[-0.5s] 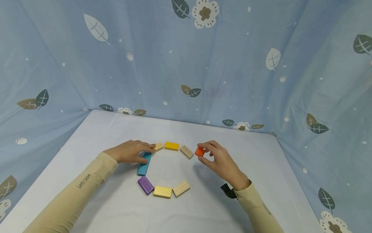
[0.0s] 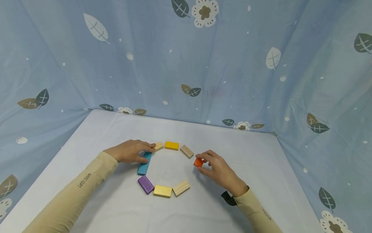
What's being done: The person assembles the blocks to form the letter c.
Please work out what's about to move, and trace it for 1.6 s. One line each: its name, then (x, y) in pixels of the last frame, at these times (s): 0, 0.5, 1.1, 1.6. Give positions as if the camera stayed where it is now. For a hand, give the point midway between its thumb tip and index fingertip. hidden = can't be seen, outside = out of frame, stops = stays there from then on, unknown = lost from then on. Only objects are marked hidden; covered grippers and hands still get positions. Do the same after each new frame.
small orange block: (198, 163) (194, 174) (192, 177) (191, 177)
right hand: (196, 165) (192, 177) (189, 180) (187, 181)

